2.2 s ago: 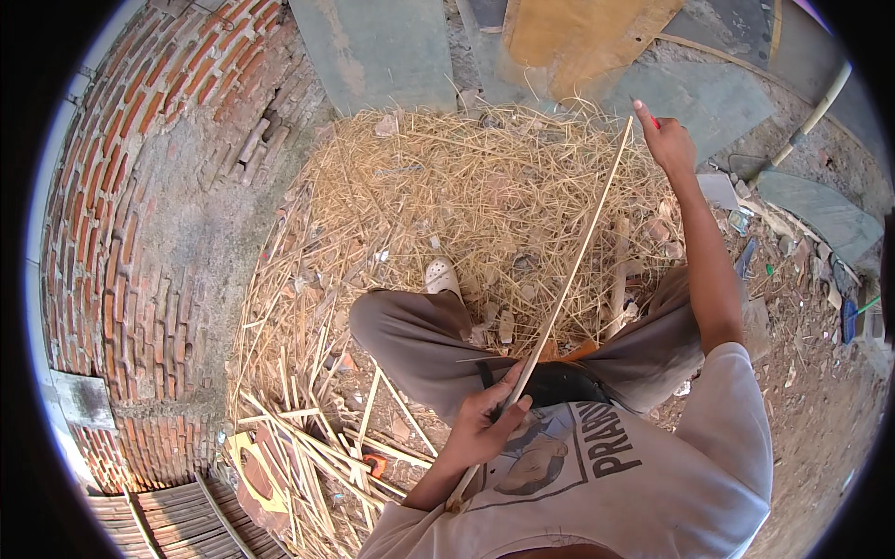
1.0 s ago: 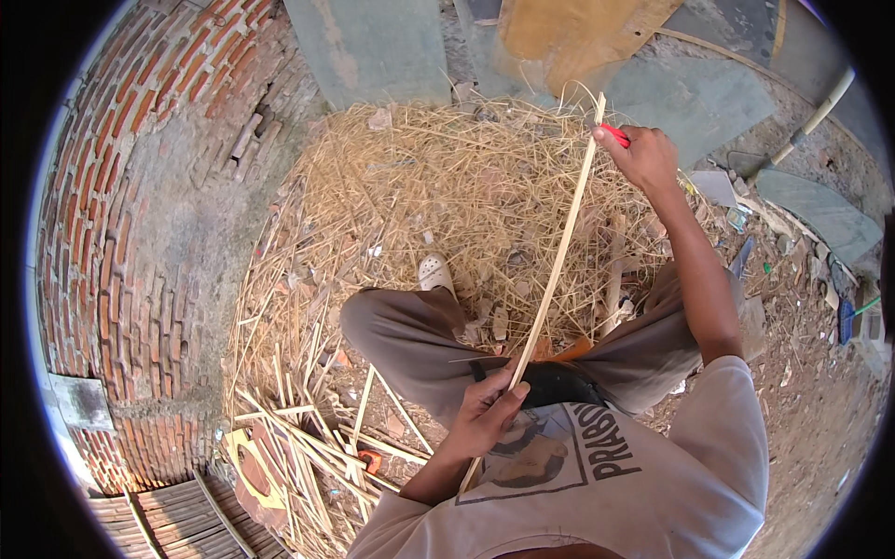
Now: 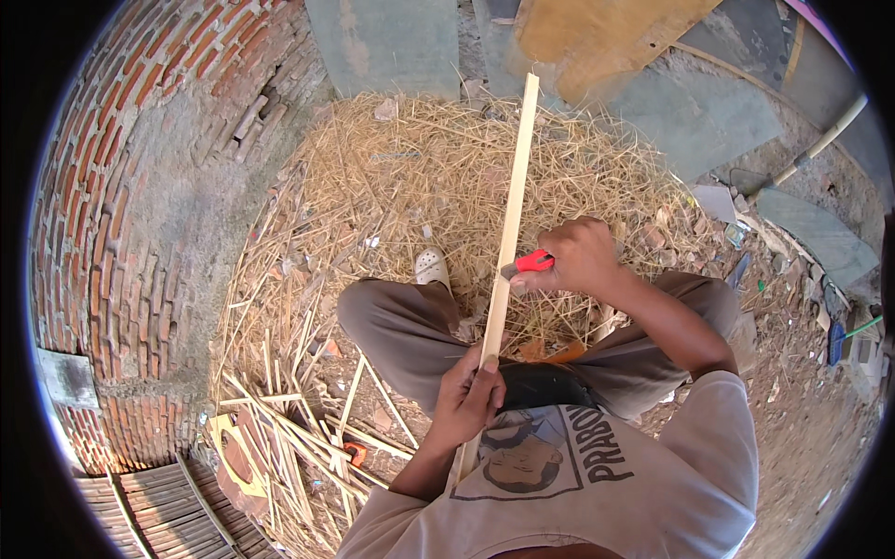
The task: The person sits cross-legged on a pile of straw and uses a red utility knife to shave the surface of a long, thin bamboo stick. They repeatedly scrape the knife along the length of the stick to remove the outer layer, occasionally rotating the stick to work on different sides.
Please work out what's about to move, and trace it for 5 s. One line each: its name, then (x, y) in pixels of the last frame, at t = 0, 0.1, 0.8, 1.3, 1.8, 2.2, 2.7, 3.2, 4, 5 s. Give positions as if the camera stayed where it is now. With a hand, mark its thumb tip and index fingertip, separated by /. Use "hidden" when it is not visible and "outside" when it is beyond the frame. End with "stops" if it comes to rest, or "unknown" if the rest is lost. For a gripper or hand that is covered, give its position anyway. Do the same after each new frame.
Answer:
long thin bamboo stick: (503, 277) (504, 276) (539, 288) (512, 283) (518, 275) (522, 284) (536, 302) (507, 286) (535, 303) (510, 278)
red utility knife: (536, 261) (539, 248) (604, 144) (549, 248) (537, 270) (560, 206) (554, 222) (546, 238) (625, 130) (536, 273)
left hand: (491, 360)/(505, 337) (493, 362)/(506, 338) (511, 383)/(523, 360) (498, 367)/(506, 338) (506, 366)/(512, 334) (508, 371)/(518, 345) (505, 388)/(522, 367) (496, 362)/(490, 328) (498, 403)/(507, 360) (497, 371)/(488, 330)
right hand: (516, 287)/(560, 260) (520, 263)/(565, 242) (583, 142)/(617, 160) (533, 261)/(575, 244) (520, 287)/(564, 263) (538, 220)/(579, 211) (607, 133)/(623, 167) (523, 263)/(564, 244) (612, 120)/(635, 146) (517, 288)/(557, 266)

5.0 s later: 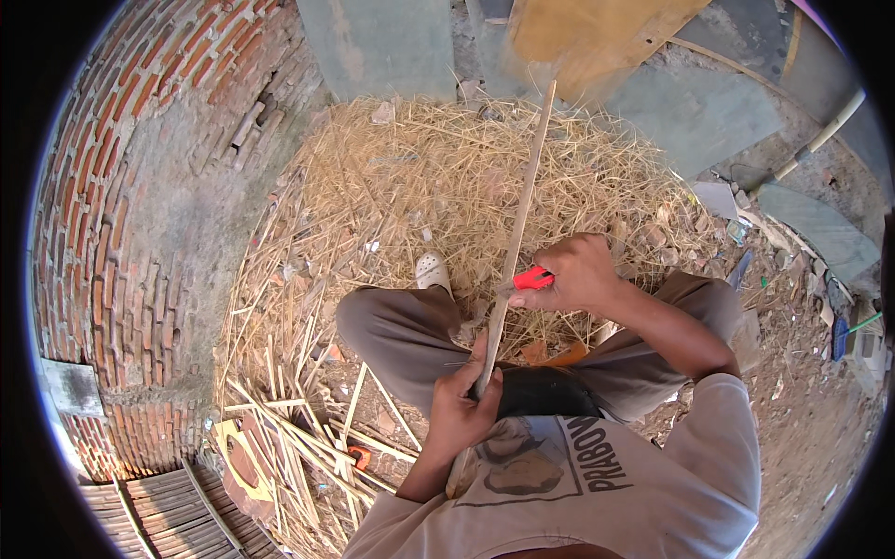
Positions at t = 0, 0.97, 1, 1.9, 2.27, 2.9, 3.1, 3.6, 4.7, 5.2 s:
long thin bamboo stick: (508, 284) (500, 294) (503, 293) (538, 318) (503, 286) (522, 298) (509, 300) (535, 305) (512, 279) (511, 277)
red utility knife: (534, 278) (539, 247) (544, 234) (662, 127) (528, 284) (562, 214) (532, 279) (604, 148) (535, 292) (543, 259)
left hand: (495, 377)/(487, 336) (490, 374)/(487, 340) (491, 375)/(487, 340) (490, 413)/(497, 380) (477, 377)/(493, 353) (500, 389)/(508, 358) (494, 391)/(502, 359) (502, 404)/(513, 372) (483, 358)/(495, 385) (489, 353)/(500, 381)
right hand: (515, 294)/(556, 270) (512, 276)/(555, 257) (516, 264)/(559, 248) (635, 107)/(651, 147) (511, 300)/(553, 274) (534, 234)/(576, 227) (516, 291)/(559, 266) (578, 150)/(612, 163) (521, 316)/(561, 283) (527, 268)/(569, 243)

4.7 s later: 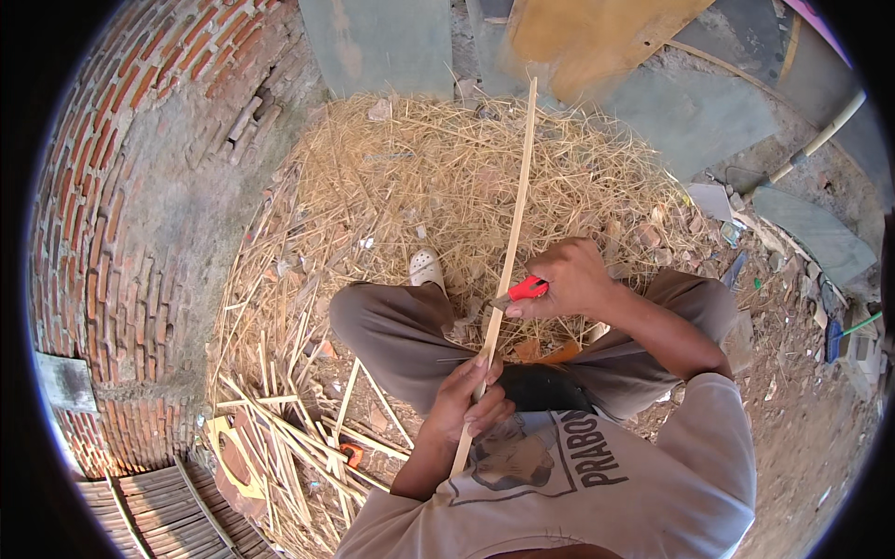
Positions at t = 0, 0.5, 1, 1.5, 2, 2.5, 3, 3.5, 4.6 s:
long thin bamboo stick: (506, 274) (505, 272) (567, 316) (494, 262) (508, 260) (575, 301) (497, 260) stops
red utility knife: (529, 288) (537, 256) (649, 122) (538, 282) (555, 224) (546, 249) (535, 276) (543, 251) (539, 263)
left hand: (477, 353)/(489, 380) (483, 348)/(493, 376) (511, 398)/(510, 424) (477, 358)/(486, 378) (492, 359)/(497, 375) (521, 406)/(528, 412) (485, 361)/(490, 376) (500, 361)/(503, 367) (483, 364)/(489, 382)
right hand: (514, 311)/(555, 279) (521, 264)/(563, 240) (625, 110)/(645, 141) (519, 305)/(559, 277) (533, 243)/(573, 224) (638, 102)/(653, 139) (516, 296)/(555, 271) (522, 274)/(563, 252) (521, 277)/(556, 255)

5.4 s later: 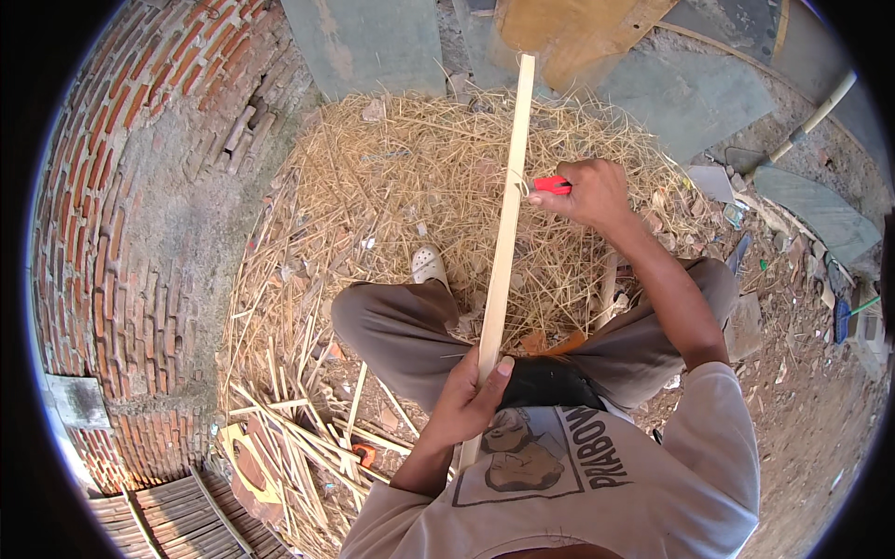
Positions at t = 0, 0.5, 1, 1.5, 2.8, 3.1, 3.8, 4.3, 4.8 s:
long thin bamboo stick: (503, 260) (517, 287) (505, 285) (492, 255) (489, 280) (491, 274) (518, 294) (497, 276) (501, 280)
red utility knife: (552, 184) (589, 128) (609, 154) (537, 241) (527, 271) (541, 231) (597, 126) (528, 256) (529, 236)
left hand: (506, 362)/(506, 359) (513, 384)/(511, 382) (476, 377)/(480, 399) (476, 352)/(483, 376) (478, 370)/(481, 391) (484, 369)/(487, 390) (500, 389)/(504, 403) (475, 371)/(488, 349) (489, 380)/(487, 351)
right hand: (525, 211)/(567, 197) (569, 126)/(599, 135) (583, 149)/(614, 173) (513, 272)/(554, 244) (512, 289)/(550, 259) (517, 260)/(558, 241) (576, 119)/(610, 137) (509, 272)/(550, 251) (508, 263)/(548, 239)

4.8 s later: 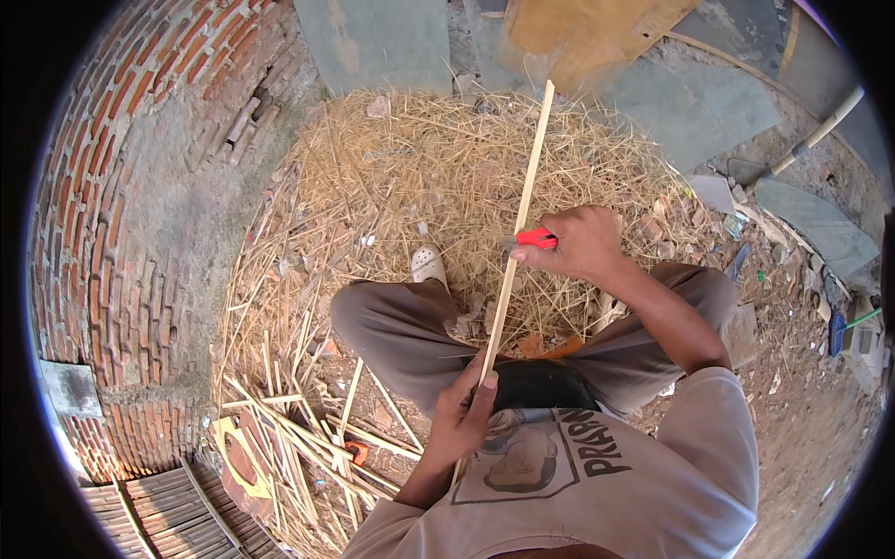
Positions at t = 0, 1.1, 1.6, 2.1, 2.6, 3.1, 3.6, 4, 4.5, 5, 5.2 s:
long thin bamboo stick: (508, 281) (496, 284) (500, 283) (495, 288) (495, 282) (532, 324) (498, 273) (517, 274) (520, 270) (489, 289) (502, 272)
red utility knife: (537, 239) (560, 239) (530, 261) (538, 247) (542, 222) (655, 127) (537, 235) (551, 234) (577, 174) (626, 131) (534, 270)
left hand: (491, 381)/(490, 352) (480, 378)/(479, 348) (486, 375)/(480, 340) (485, 374)/(474, 338) (487, 378)/(477, 336) (490, 410)/(492, 373) (486, 367)/(481, 330) (501, 369)/(495, 330) (496, 378)/(495, 335) (482, 385)/(484, 349) (480, 367)/(492, 337)
right hand: (516, 264)/(555, 242) (537, 258)/(575, 241) (515, 266)/(558, 248) (517, 274)/(559, 254) (524, 226)/(567, 216) (620, 117)/(642, 150) (517, 262)/(564, 237) (526, 266)/(573, 240) (554, 187)/(596, 184) (596, 126)/(624, 159) (518, 281)/(562, 255)

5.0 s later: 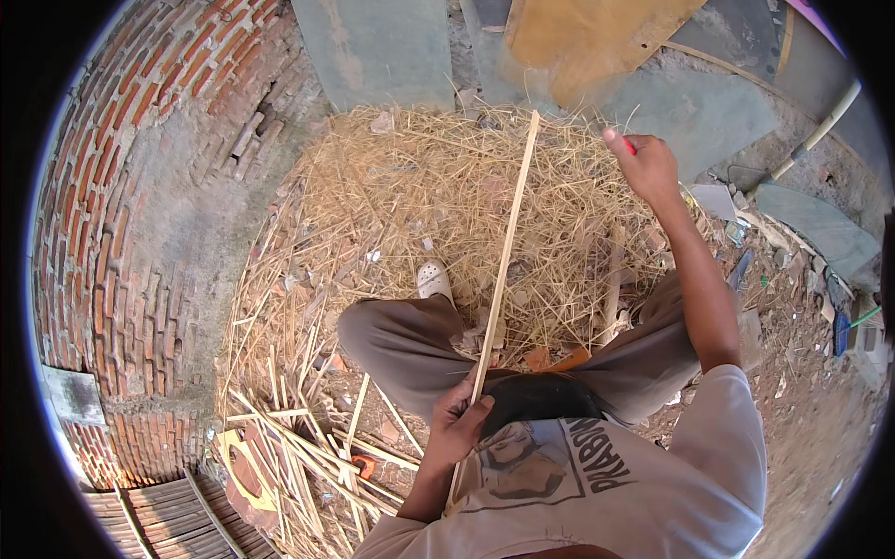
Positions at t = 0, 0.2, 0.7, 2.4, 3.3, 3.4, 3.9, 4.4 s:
long thin bamboo stick: (496, 305) (509, 288) (525, 287) (518, 280) (548, 311) (526, 305) (533, 272) (524, 267)
red utility knife: (628, 145) (541, 285) (555, 239) (543, 257) (615, 155) (622, 145) (591, 176) (576, 181)
left hand: (491, 399)/(493, 363) (489, 381)/(500, 351) (502, 385)/(516, 355) (496, 384)/(507, 353) (504, 408)/(518, 379) (495, 393)/(512, 368) (514, 334)/(528, 331) (526, 286)/(538, 278)
right hand: (599, 141)/(626, 172) (525, 296)/(568, 269) (534, 263)/(574, 242) (524, 285)/(567, 257) (650, 104)/(658, 147) (622, 134)/(633, 175) (561, 168)/(580, 185) (544, 193)/(556, 208)

